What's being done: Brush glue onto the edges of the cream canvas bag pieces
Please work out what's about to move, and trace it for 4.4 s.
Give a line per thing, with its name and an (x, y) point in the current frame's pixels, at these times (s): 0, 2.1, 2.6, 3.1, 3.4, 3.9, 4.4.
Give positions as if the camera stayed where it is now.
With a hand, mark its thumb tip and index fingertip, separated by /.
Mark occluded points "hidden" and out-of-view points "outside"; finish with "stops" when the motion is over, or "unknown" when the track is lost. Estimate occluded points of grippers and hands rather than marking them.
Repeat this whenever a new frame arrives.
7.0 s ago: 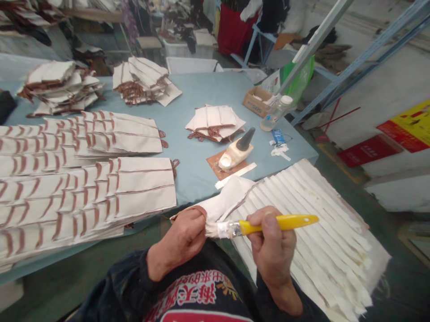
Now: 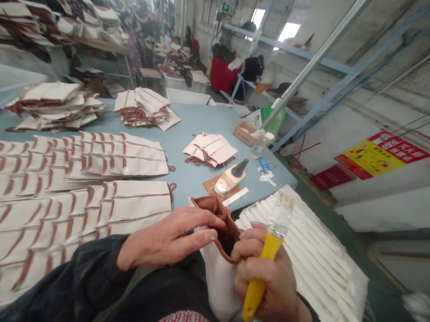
yellow-handled glue brush: (270, 250) (231, 187) (234, 194) (238, 193) (238, 196) (243, 198) (259, 218)
cream canvas bag piece with brown lining: (218, 250) hidden hidden (210, 243) (209, 242) (209, 243) (208, 254)
right hand: (238, 260)/(239, 277) (225, 187)/(226, 186) (228, 191)/(228, 192) (233, 189)/(232, 191) (234, 190)/(233, 192) (247, 192)/(241, 196) (272, 204)/(258, 219)

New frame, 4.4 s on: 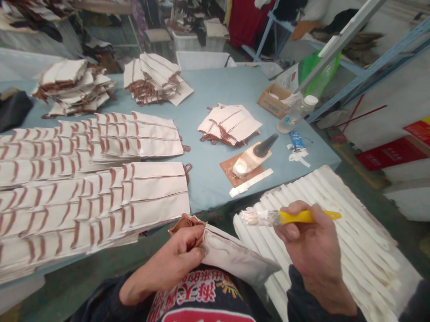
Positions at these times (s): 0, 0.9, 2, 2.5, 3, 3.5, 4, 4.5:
yellow-handled glue brush: (290, 217) (274, 273) (295, 258) (278, 258) (251, 239) (263, 248) (280, 246) (272, 260)
cream canvas bag piece with brown lining: (222, 250) (208, 265) (201, 242) (199, 230) (202, 227) stops
left hand: (217, 255)/(224, 256) (189, 257)/(185, 268) (193, 256)/(192, 276) (195, 254)/(206, 267) (197, 255)/(211, 265) (200, 253)/(211, 259) (202, 249)/(210, 260) (201, 248)/(209, 261)
right hand: (316, 203)/(289, 217) (261, 268)/(243, 259) (298, 240)/(274, 249) (270, 236)/(256, 257) (257, 220)/(246, 239) (258, 229)/(249, 249) (260, 227)/(255, 247) (253, 233)/(249, 255)

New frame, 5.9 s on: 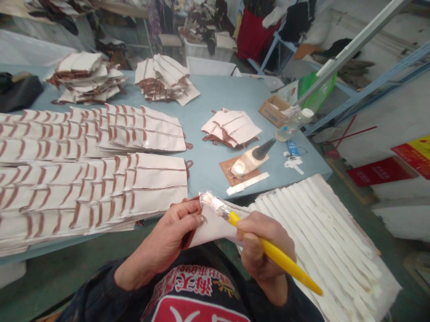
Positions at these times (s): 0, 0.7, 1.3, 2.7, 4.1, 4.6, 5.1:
yellow-handled glue brush: (257, 238) (278, 251) (287, 211) (366, 287) hidden (371, 319) (334, 282)
cream canvas bag piece with brown lining: (216, 223) (214, 225) (212, 221) (257, 276) (272, 301) (268, 287) (271, 288)
left hand: (211, 218)/(215, 218) (206, 222)/(208, 222) (201, 252)/(209, 272) (244, 256)/(215, 264) (265, 288)/(234, 290) (261, 275)/(240, 277) (271, 281)/(246, 278)
right hand: (246, 232)/(238, 230) (260, 240)/(252, 236) (271, 206)/(260, 204) (374, 306)/(327, 240) unknown

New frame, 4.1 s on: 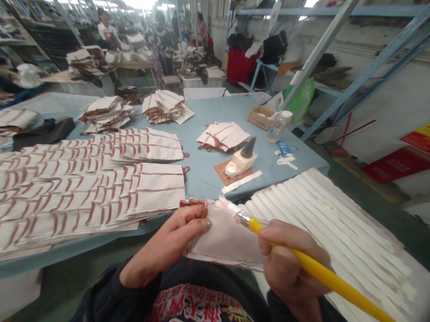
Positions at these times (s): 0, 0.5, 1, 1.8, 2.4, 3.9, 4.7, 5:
yellow-handled glue brush: hidden (284, 225) (267, 212) (281, 230) (271, 219) (256, 199) (284, 205) (284, 211)
cream canvas bag piece with brown lining: (225, 234) (226, 229) (228, 229) (214, 210) (217, 204) (234, 215) (235, 220) (236, 230)
left hand: (217, 222)/(199, 231) (218, 218)/(207, 227) (225, 221)/(211, 227) (214, 235)/(218, 244) (217, 225)/(220, 238) (237, 219)/(228, 226) (225, 216)/(219, 222) (227, 216)/(222, 223)

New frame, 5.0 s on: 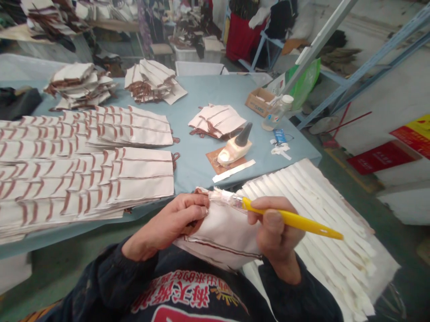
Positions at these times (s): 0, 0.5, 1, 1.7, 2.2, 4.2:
yellow-handled glue brush: (277, 214) (282, 218) (291, 217) (274, 215) (263, 219) (285, 214)
cream canvas bag piece with brown lining: (222, 230) (225, 224) (208, 203) (214, 205) (216, 202) hidden
left hand: (213, 215)/(207, 221) (220, 214)/(211, 222) (203, 222)/(211, 234) (206, 220)/(219, 226) (210, 217)/(223, 225) unknown
right hand: (270, 216)/(253, 213) (277, 215)/(257, 208) (291, 204)/(268, 215) (277, 203)/(257, 218) (271, 205)/(251, 218) (274, 209)/(258, 212)

